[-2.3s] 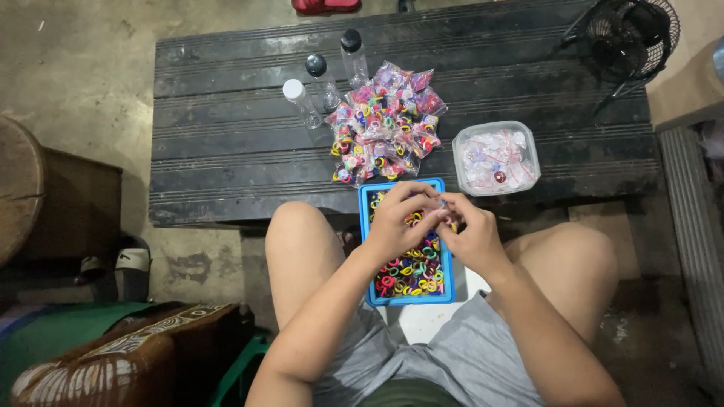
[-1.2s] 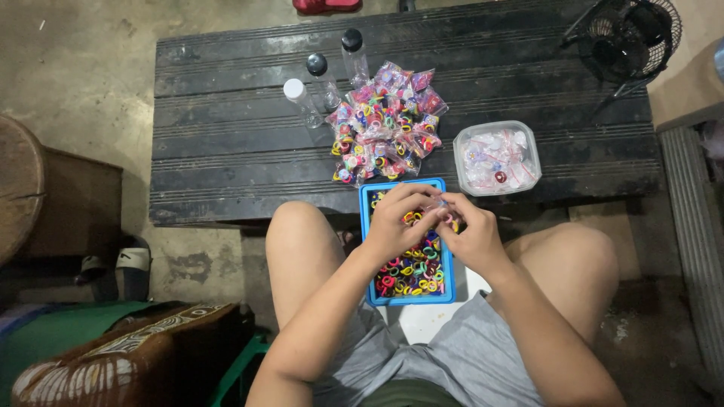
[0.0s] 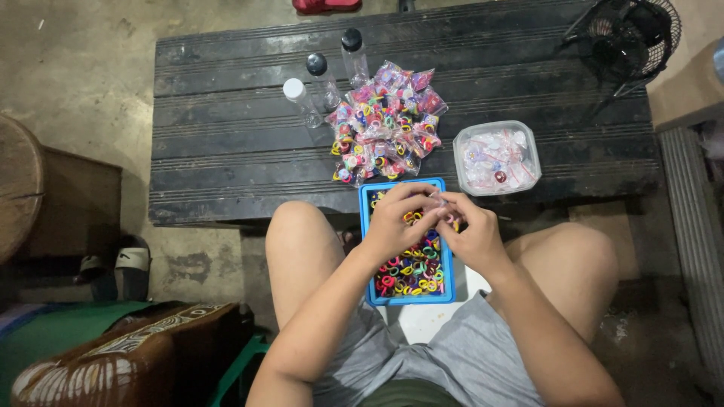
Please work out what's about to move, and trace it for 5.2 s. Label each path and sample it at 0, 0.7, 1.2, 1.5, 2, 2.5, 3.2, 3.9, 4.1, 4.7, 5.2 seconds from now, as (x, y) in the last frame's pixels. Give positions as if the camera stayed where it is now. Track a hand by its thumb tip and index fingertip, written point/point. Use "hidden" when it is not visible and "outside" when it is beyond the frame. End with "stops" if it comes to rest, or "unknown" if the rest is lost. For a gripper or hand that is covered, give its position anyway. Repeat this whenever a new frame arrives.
small clear plastic bag: (446, 210) (475, 195) (471, 197) (469, 198) (447, 205) (443, 207) (442, 205) (440, 203) (435, 206) (407, 180) (417, 195)
left hand: (444, 208)/(437, 206) (421, 234)/(422, 231) (422, 239)/(423, 235) (421, 226)/(423, 223) (427, 191)/(425, 187) (435, 199)/(436, 200) (432, 197)/(427, 202) (446, 211)/(440, 183) (446, 216)/(439, 185) (416, 187)/(411, 165) (431, 200)/(426, 182)
right hand: (442, 222)/(439, 198) (468, 191)/(471, 185) (458, 198)/(466, 188) (460, 199)/(466, 188) (441, 209)/(447, 197) (436, 215)/(441, 201) (433, 216)/(438, 194) (431, 215)/(439, 212) (432, 216)/(436, 212) (413, 270)/(409, 246) (413, 255)/(418, 243)

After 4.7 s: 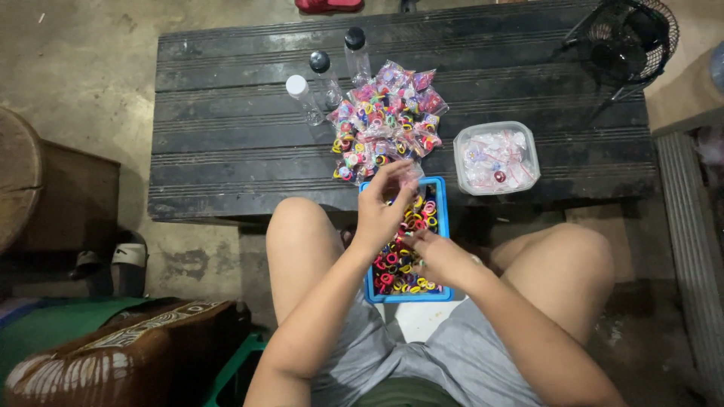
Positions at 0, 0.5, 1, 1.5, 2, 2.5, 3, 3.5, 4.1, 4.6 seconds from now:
small clear plastic bag: (408, 176) (418, 191) (419, 194) (415, 187) (430, 202) (430, 205) (434, 196) stops
left hand: (417, 183)/(412, 161) (431, 195)/(427, 178) (428, 195)/(426, 180) (426, 193)/(418, 172) (436, 207)/(437, 184) (440, 210)/(440, 185) (435, 206)/(434, 190) (436, 200)/(433, 182) (427, 193)/(425, 175) (426, 191)/(423, 179)
right hand: (412, 267)/(408, 244) (412, 253)/(416, 241) (412, 251)/(419, 245) (438, 218)/(436, 195) (447, 199)/(452, 191) (443, 205)/(436, 201) (447, 200)/(453, 196) (452, 196)/(452, 196) (452, 197)/(453, 195) (446, 197)/(446, 200)

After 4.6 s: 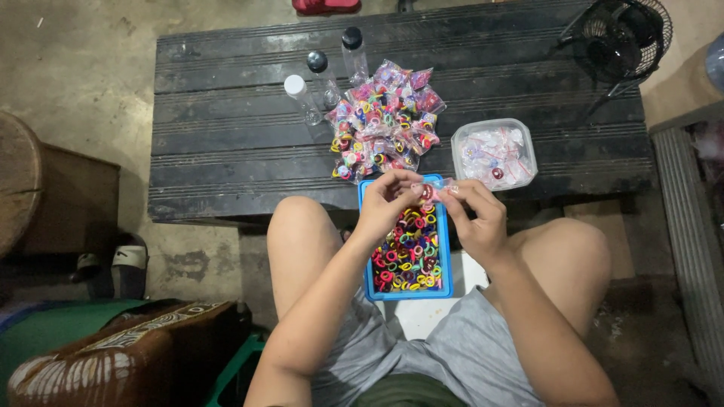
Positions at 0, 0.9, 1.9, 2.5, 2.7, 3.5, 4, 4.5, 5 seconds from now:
small clear plastic bag: (432, 191) (426, 206) (424, 204) (418, 195) stops
left hand: (423, 188)/(421, 176) (433, 220)/(443, 188) (435, 214)/(437, 190) (432, 201)/(422, 181) (433, 203)/(423, 183) stops
right hand: (443, 193)/(443, 195) (429, 205)/(434, 207) (435, 201)/(432, 200) (416, 241)/(420, 232) (411, 250)/(414, 244) (415, 244)/(417, 234) (424, 236)/(420, 231) (426, 229)/(425, 226) (445, 192)/(447, 189)

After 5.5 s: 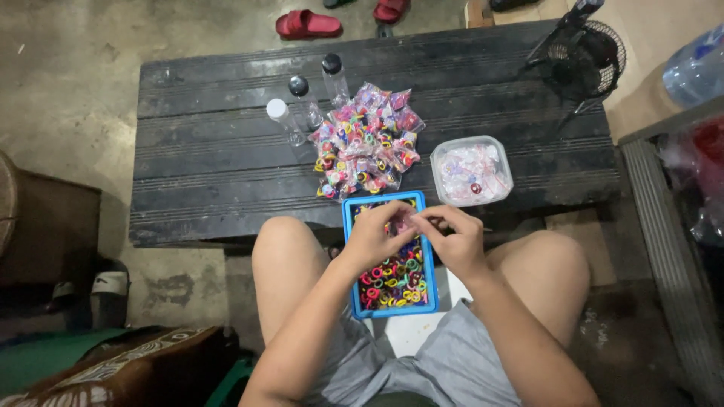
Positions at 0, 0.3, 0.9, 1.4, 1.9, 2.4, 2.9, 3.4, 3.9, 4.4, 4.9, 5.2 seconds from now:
small clear plastic bag: (404, 223) (401, 222) (399, 223) (405, 223) (398, 213) (399, 214) (396, 214) (393, 211) (400, 222) (398, 219) (401, 216) (404, 219)
left hand: (417, 231)/(414, 214) (417, 233)/(414, 214) (412, 232)/(412, 215) (416, 229)/(411, 215) (412, 218)/(402, 210) (414, 219)/(403, 208) (411, 220)/(402, 208) (406, 219)/(397, 205) (412, 229)/(406, 211) (415, 227)/(406, 207) (412, 223)/(412, 196) (418, 227)/(419, 202)
right hand: (413, 218)/(417, 215) (410, 221)/(409, 219) (408, 224)/(410, 216) (417, 217)/(418, 214) (421, 224)/(414, 216) (386, 276)/(389, 268) (404, 259)/(411, 257) (412, 227)/(406, 221) (415, 217)/(415, 210) (403, 225)/(404, 215) (413, 220)/(414, 218) (412, 222)/(414, 218)

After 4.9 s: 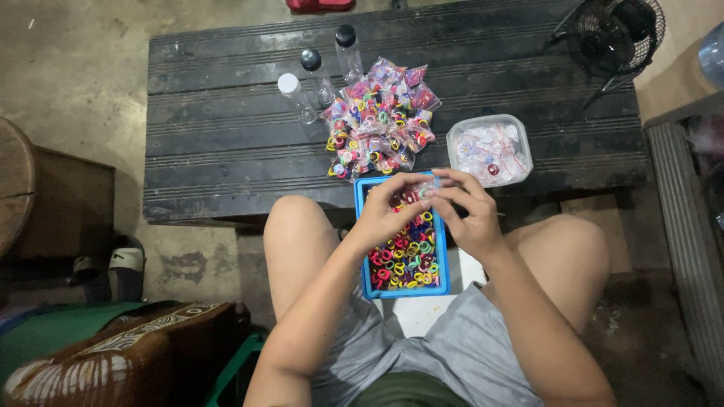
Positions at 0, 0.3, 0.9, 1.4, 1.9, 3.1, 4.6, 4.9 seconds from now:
left hand: (429, 201)/(430, 174) (434, 206)/(436, 180) (432, 202)/(428, 175) (428, 205)/(430, 186) (430, 202)/(424, 185) (428, 206)/(422, 190) (429, 212)/(427, 198) (428, 210)/(428, 191)
right hand: (430, 198)/(430, 196) (429, 200)/(431, 197) (429, 200)/(433, 195) (426, 199)/(437, 199) (441, 184)/(446, 186) (412, 243)/(413, 234) (433, 197)/(439, 198) (430, 197)/(428, 198)

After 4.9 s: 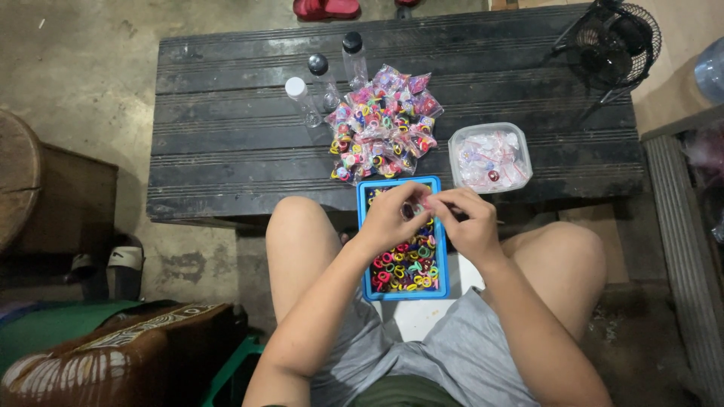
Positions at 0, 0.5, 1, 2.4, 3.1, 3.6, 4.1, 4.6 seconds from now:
hot pink hair tie: (428, 205) (419, 210) (417, 214) (416, 214) hidden hidden hidden hidden
left hand: (430, 213)/(430, 194) (428, 211)/(429, 197) (432, 214)/(432, 200) (430, 215)/(431, 198) (422, 216)/(425, 199) (425, 221)/(426, 208) (421, 224)/(412, 208) (424, 224)/(417, 208)
right hand: (432, 200)/(430, 201) (428, 206)/(422, 207) (423, 212)/(424, 210) (423, 210)/(426, 212) (416, 211)/(417, 212) (417, 219)/(420, 218) (439, 202)/(443, 190) (402, 257)/(416, 249)

